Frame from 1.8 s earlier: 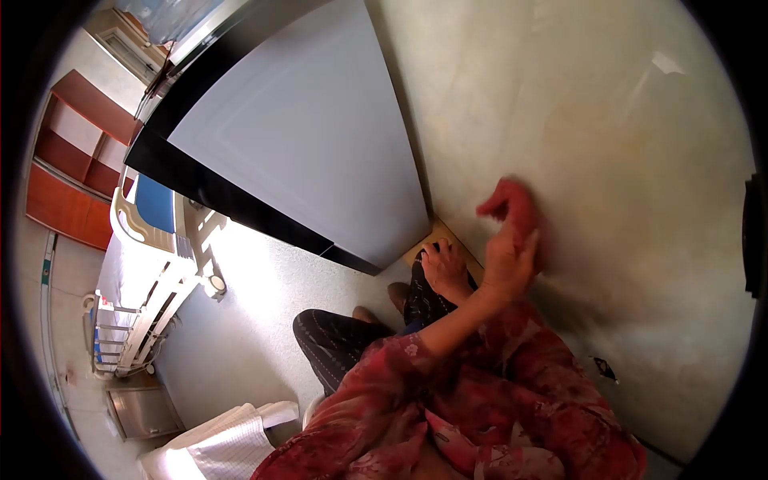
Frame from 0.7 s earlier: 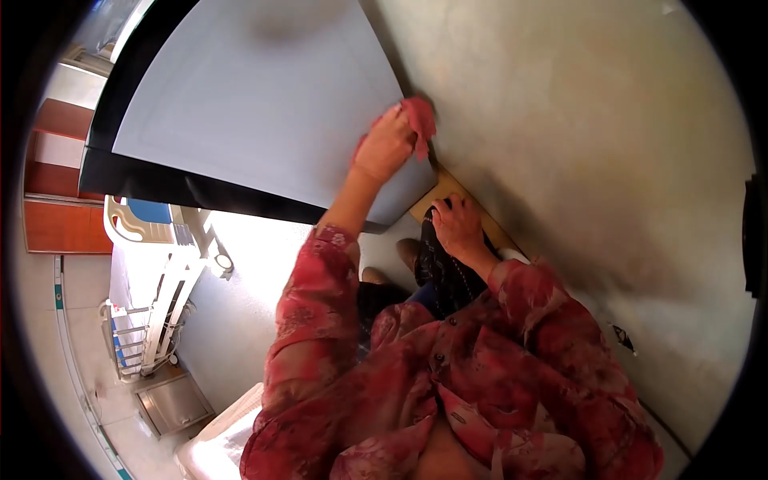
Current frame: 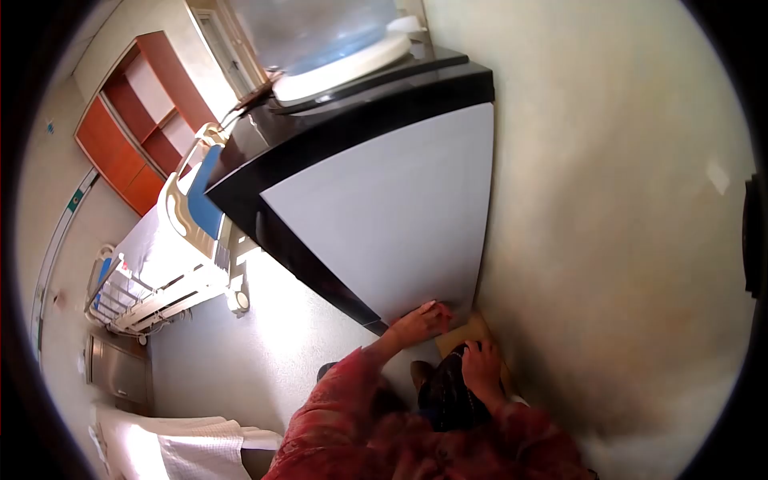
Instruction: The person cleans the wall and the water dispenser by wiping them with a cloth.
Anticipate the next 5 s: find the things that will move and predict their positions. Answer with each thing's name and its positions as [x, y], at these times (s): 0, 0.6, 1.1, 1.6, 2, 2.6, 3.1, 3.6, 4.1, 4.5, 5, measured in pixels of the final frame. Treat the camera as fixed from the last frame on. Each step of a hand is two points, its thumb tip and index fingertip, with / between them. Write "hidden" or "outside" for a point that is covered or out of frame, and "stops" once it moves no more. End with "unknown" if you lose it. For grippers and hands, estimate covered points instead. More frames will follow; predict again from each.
red cleaning cloth: [439, 314] [296, 183] [341, 137] [481, 99] [399, 123] [218, 211] [355, 148] [507, 167] [447, 266] [259, 177] [370, 133]
left hand: [426, 328]/[438, 320] [309, 210]/[311, 174] [359, 110]/[357, 99] [500, 69]/[490, 70] [407, 101]/[397, 87] [215, 212]/[212, 186] [375, 182]/[387, 149] [491, 199]/[500, 179] [425, 285]/[429, 276] [251, 177]/[247, 160] [392, 99]/[388, 86]

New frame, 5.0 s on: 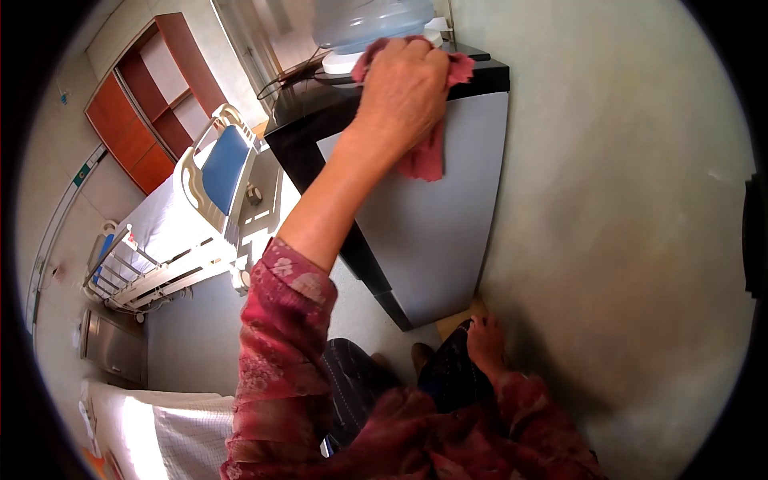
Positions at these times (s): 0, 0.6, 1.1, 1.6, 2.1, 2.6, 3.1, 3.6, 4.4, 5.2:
red cleaning cloth: [420, 96] [544, 75] [534, 285] [612, 230] [652, 370] [658, 241] [595, 320] [597, 384] [613, 373] [542, 290]
left hand: [438, 74]/[436, 65] [556, 63]/[554, 42] [539, 275]/[524, 261] [618, 242]/[613, 217] [634, 382]/[650, 384] [655, 288]/[666, 275] [585, 329]/[599, 314] [581, 387]/[596, 386] [598, 390]/[617, 383] [541, 276]/[538, 255]
right hand: [473, 326]/[476, 318] [475, 324]/[480, 322] [474, 326]/[480, 318] [479, 334]/[487, 323] [481, 335]/[488, 323] [485, 333]/[492, 326] [479, 333]/[485, 326] [484, 332]/[490, 330] [482, 331]/[487, 328] [477, 329]/[481, 326]

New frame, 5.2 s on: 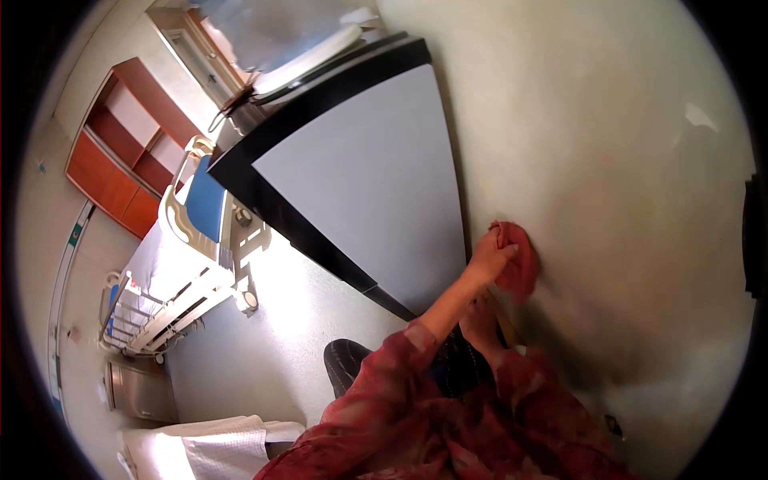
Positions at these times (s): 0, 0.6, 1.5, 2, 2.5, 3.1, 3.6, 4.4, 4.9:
red cleaning cloth: [515, 257] [272, 148] [387, 140] [458, 184] [391, 204] [264, 152] [387, 77] [263, 150] [245, 168]
left hand: [509, 243]/[504, 222] [292, 156]/[278, 125] [382, 169]/[390, 139] [442, 202]/[453, 189] [382, 229]/[389, 210] [267, 128]/[246, 113] [394, 53]/[390, 38] [260, 122]/[245, 111] [227, 156]/[222, 133]

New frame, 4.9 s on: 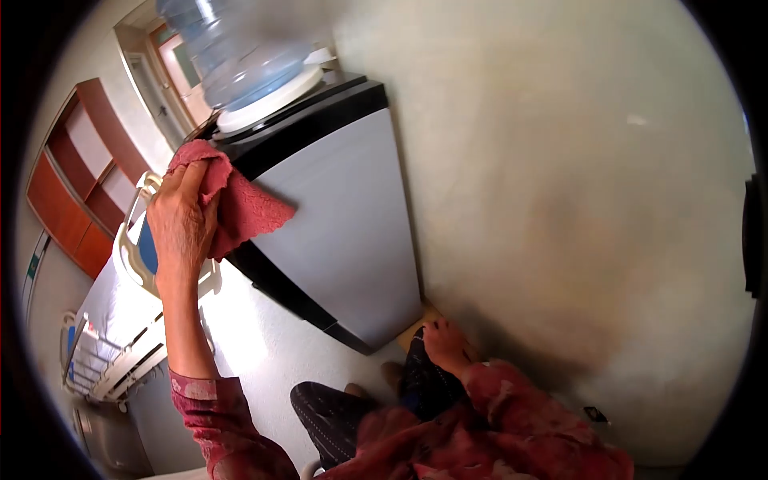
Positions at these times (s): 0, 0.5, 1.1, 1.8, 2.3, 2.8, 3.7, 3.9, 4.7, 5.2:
red cleaning cloth: [232, 200] [385, 111] [510, 299] [598, 347] [506, 300] [528, 305] [333, 132] [306, 158] [260, 191] [231, 214]
left hand: [212, 186]/[209, 161] [380, 75]/[370, 69] [511, 325]/[512, 318] [578, 357]/[597, 352] [517, 319]/[513, 296] [519, 329]/[523, 317] [319, 392]/[310, 382] [320, 398]/[313, 392] [282, 399]/[274, 391] [274, 398]/[275, 387]
right hand: [427, 333]/[430, 327] [431, 330]/[435, 328] [432, 333]/[434, 328] [432, 332]/[438, 328] [427, 331]/[430, 329] [433, 329]/[433, 322] [324, 127]/[334, 94] [270, 140]/[278, 118] [215, 171]/[233, 151] [190, 194]/[204, 174]

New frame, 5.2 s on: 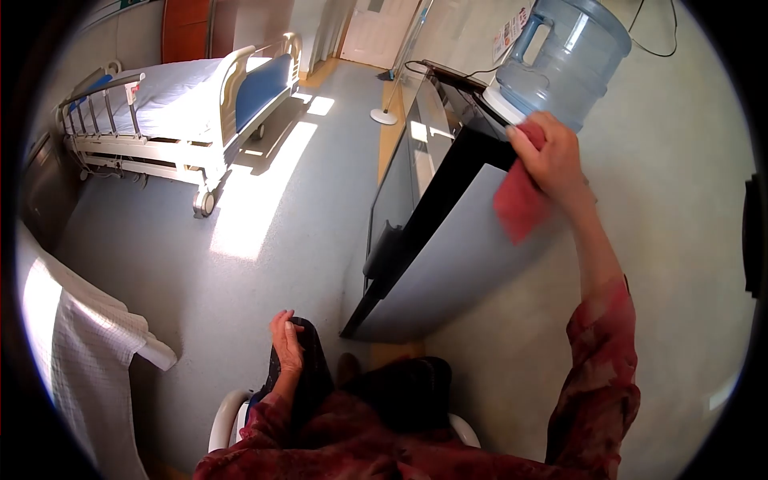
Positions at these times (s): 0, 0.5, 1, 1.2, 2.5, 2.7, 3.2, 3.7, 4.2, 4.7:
red cleaning cloth: [523, 182] [489, 152] [581, 209] [531, 184] [515, 167] [485, 143] [551, 179] [572, 194] [505, 150] [549, 182]
left hand: [287, 323]/[291, 312] [292, 321]/[289, 310] [288, 322]/[280, 308] [290, 321]/[279, 304] [302, 322]/[301, 310] [302, 322]/[299, 308] [304, 323]/[295, 310] [312, 325]/[301, 309] stops
right hand: [513, 131]/[530, 133] [463, 103]/[482, 103] [572, 162]/[589, 169] [518, 131]/[539, 133] [490, 113]/[509, 114] [443, 85]/[461, 87] [539, 129]/[549, 131] [564, 142]/[574, 147] [469, 98]/[486, 95] [547, 150]/[570, 141]

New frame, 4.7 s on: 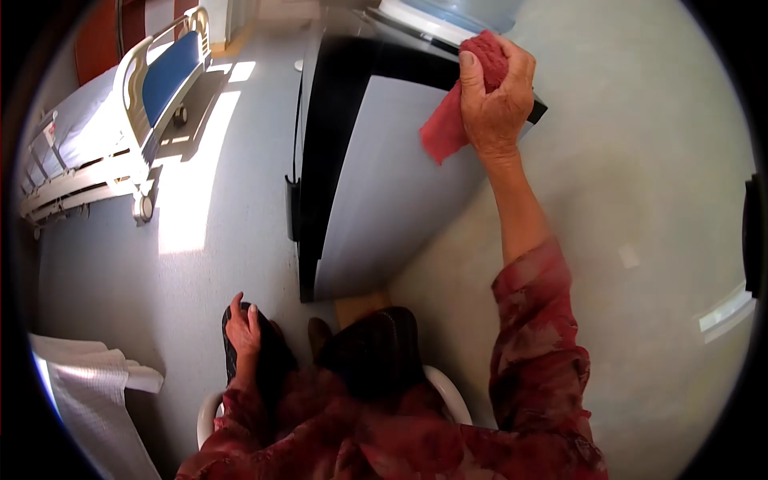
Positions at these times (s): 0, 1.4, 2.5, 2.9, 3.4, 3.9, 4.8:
red cleaning cloth: [468, 94] [397, 53] [354, 77] [322, 223] [362, 228] [358, 226] [449, 200]
right hand: [459, 55]/[490, 39] [412, 15]/outside [356, 80]/[332, 63] [320, 240]/[307, 238] [362, 229]/[355, 221] [368, 227]/[360, 220] [453, 202]/[461, 179]

